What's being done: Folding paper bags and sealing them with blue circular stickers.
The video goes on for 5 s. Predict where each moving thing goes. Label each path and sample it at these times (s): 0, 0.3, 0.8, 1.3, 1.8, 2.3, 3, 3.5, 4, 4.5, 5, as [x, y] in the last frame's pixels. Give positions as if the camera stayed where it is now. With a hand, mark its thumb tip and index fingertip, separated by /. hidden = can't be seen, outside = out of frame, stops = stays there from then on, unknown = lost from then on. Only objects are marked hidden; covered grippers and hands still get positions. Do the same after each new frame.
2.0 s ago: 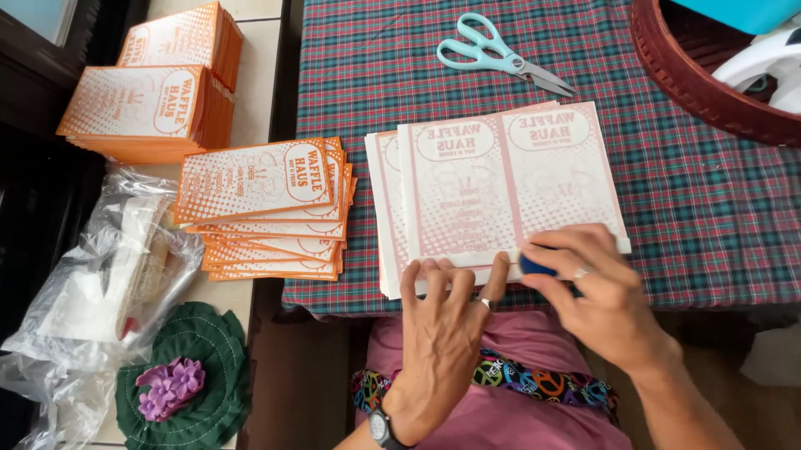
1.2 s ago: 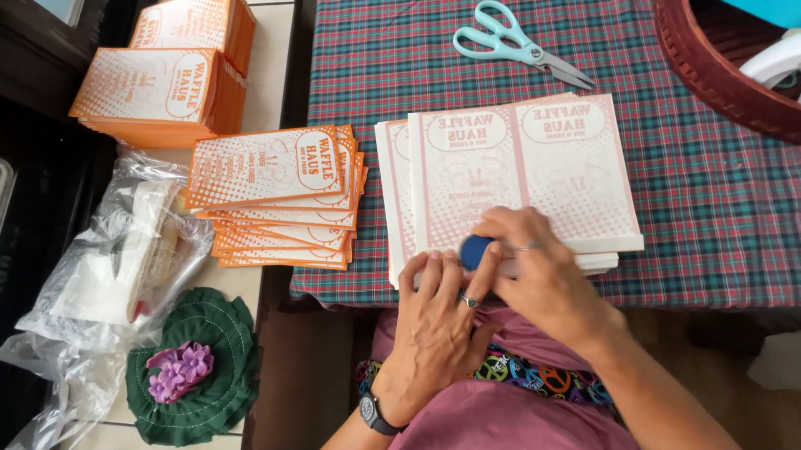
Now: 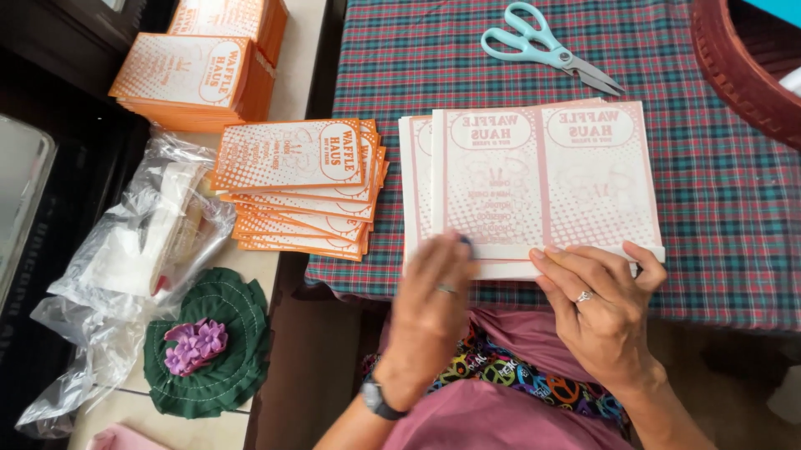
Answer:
small round blue-lidded container: [462, 246] [384, 251] [383, 247] stops
orange and white Waffle Haus paper bag sheet: [544, 181] [542, 182] [542, 180] [543, 181] [519, 196] [489, 175] [502, 167] stops
left hand: [456, 282]/[475, 264] [390, 257]/[381, 234] [431, 267]/[444, 253] [443, 253]/[434, 274] [449, 271]/[462, 246] [514, 266]/[513, 274] [578, 261]/[553, 255] [572, 246]/[553, 243] [564, 244]/[548, 247] [563, 245]/[551, 237] [566, 248]/[554, 227]
right hand: [536, 270]/[533, 255] [528, 275]/[530, 255] [525, 277]/[529, 254] [518, 265]/[534, 252] [532, 268]/[524, 262] [598, 244]/[588, 241] [581, 265]/[586, 255] [601, 250]/[607, 244] [591, 248]/[600, 251] [590, 248]/[601, 250] [605, 274]/[593, 270]

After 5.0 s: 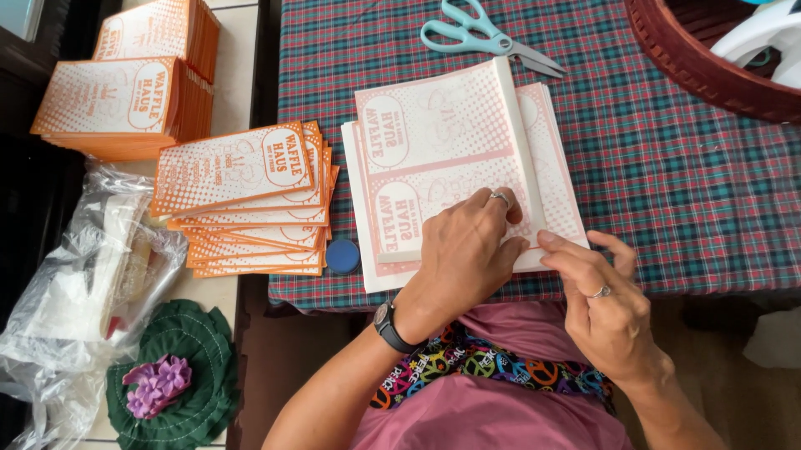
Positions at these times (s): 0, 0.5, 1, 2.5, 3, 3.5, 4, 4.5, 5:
small round blue-lidded container: [342, 255] [342, 255] [342, 255] [342, 255] [342, 255] [323, 252] [358, 263] [349, 265] [352, 270]
left hand: [521, 239]/[507, 220] [448, 254]/[428, 254] [398, 259]/[386, 273] [421, 310]/[432, 265] [372, 274]/[384, 268] [338, 259]/[321, 226] [351, 290]/[364, 248] [365, 272]/[349, 242] [376, 273]/[360, 248]
right hand: [560, 262]/[546, 261] [506, 284]/[495, 256] [496, 281]/[489, 255] [525, 273]/[494, 257] [525, 271]/[483, 261] [521, 272]/[484, 264] [526, 267]/[485, 263] [553, 263]/[517, 252] [573, 272]/[535, 243]

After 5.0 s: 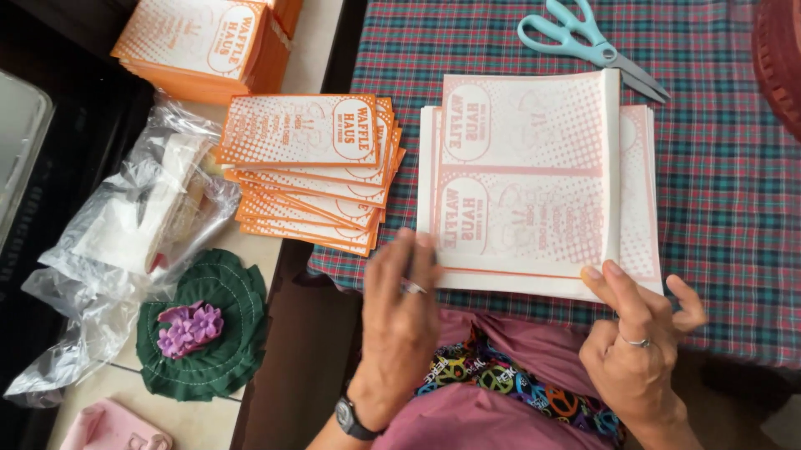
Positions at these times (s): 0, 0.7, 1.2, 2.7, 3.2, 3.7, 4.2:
small round blue-lidded container: [411, 259] [425, 256] [365, 247] [726, 286] [607, 267] [616, 153] [616, 152]
orange and white Waffle Haus paper bag sheet: [528, 171] [531, 170] [528, 169] [518, 207] [510, 219] [491, 283] [491, 309]
left hand: [432, 267]/[427, 239] [453, 267]/[449, 232] [392, 250]/[379, 222] [540, 314]/[508, 304] [583, 336]/[588, 325] [564, 433]/[574, 411] outside/[608, 446]
right hand: [637, 310]/[609, 272] [638, 312]/[613, 272] [633, 306]/[614, 266] [699, 275]/[728, 272] [580, 275]/[598, 254] [586, 171]/[608, 135] [586, 283]/[592, 254]

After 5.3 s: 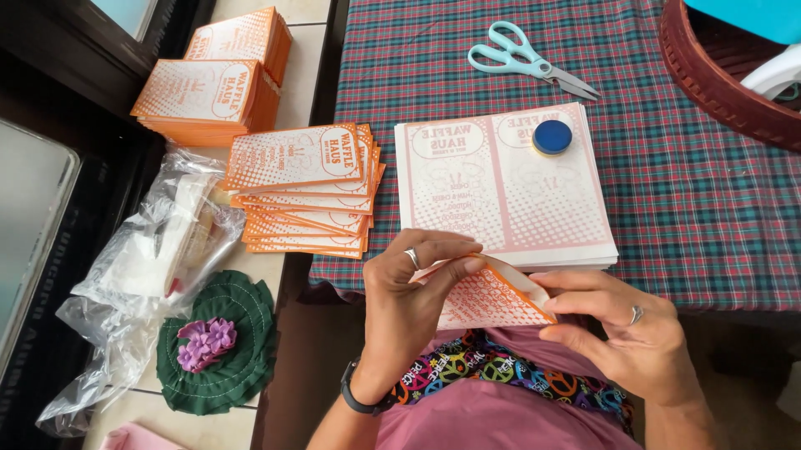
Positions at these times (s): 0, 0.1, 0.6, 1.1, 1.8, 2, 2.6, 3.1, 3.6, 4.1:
small round blue-lidded container: [552, 138] [552, 138] [552, 138] [552, 138] [552, 138] [552, 138] [552, 138] [552, 138] [552, 138] [506, 220]
orange and white Waffle Haus paper bag sheet: [486, 300] [486, 298] [475, 320] [486, 308] [527, 299] [496, 184] [481, 183] stops
left hand: [479, 259]/[478, 251] [477, 260]/[478, 253] [477, 270]/[472, 265] [477, 271]/[474, 271] [496, 289]/[494, 280] [494, 291]/[499, 256] [451, 261]/[460, 253] [457, 258]/[460, 252] [459, 245]/[464, 218] [461, 244]/[462, 218]
right hand: [541, 333]/[545, 309] [542, 325]/[543, 311] [554, 322]/[552, 313] [551, 319]/[550, 313] [560, 298]/[570, 280] [641, 246]/[644, 253] [531, 242]/[520, 247] [528, 244]/[518, 244] [532, 246]/[524, 238] [494, 238]/[492, 214]

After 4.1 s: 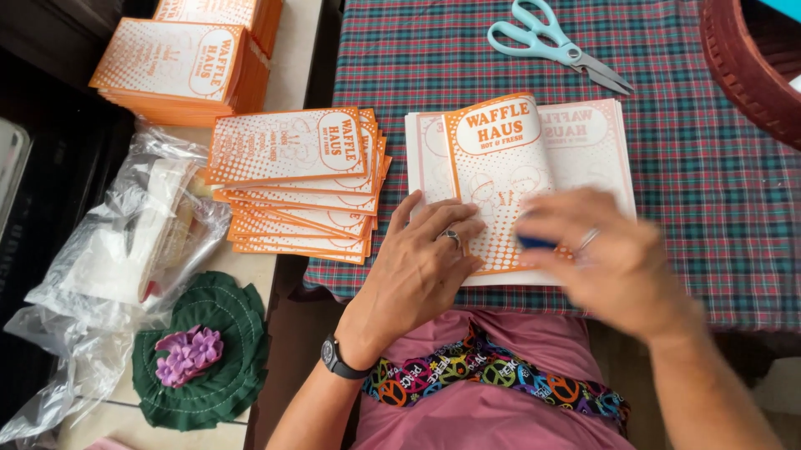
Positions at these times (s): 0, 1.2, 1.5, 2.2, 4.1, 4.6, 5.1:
small round blue-lidded container: [537, 238] [569, 228] [546, 125] [595, 250] hidden [716, 219] [714, 217]
orange and white Waffle Haus paper bag sheet: [503, 185] [499, 183] [506, 188] [508, 192] [500, 207] [315, 104] [299, 152]
left hand: [480, 258]/[482, 229] [479, 285]/[538, 254] [466, 283]/[537, 252] [479, 265]/[473, 210] [502, 311]/[475, 255] [216, 165]/[263, 195] [232, 170]/[217, 174]
right hand: [519, 255]/[520, 230] [547, 247]/[560, 221] [523, 144]/[533, 117] [578, 273]/[580, 251] unknown

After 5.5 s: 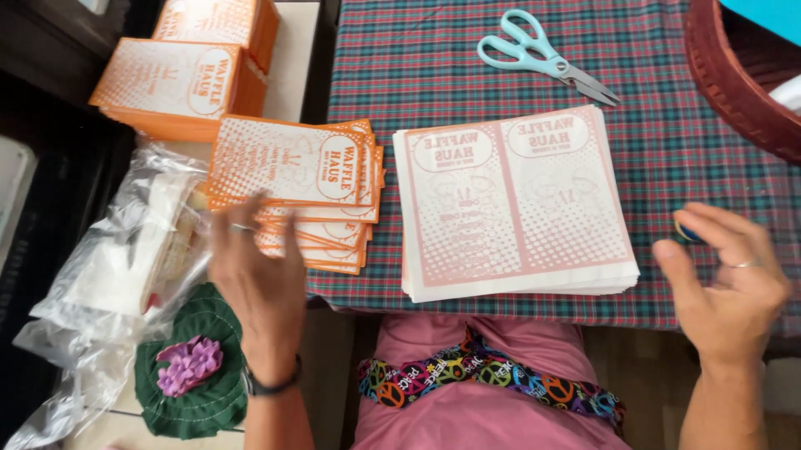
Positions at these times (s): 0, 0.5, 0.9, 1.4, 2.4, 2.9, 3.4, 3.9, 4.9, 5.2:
left hand: [293, 219]/[261, 197] [439, 296]/[421, 255] [442, 301]/[423, 271] [440, 297]/[423, 278] [447, 299]/[414, 252] [480, 267]/[405, 173] [526, 298]/[539, 245] [507, 315]/[496, 247] [433, 297]/[419, 287] [443, 299]/[422, 288]
right hand: [664, 237]/[682, 216] [611, 286]/[629, 266] [610, 290]/[630, 272] [610, 288]/[629, 273] [609, 285]/[639, 253] [567, 190]/[629, 133] [487, 144]/[493, 100] [522, 173]/[527, 107] [611, 300]/[622, 271] [613, 301]/[620, 275]

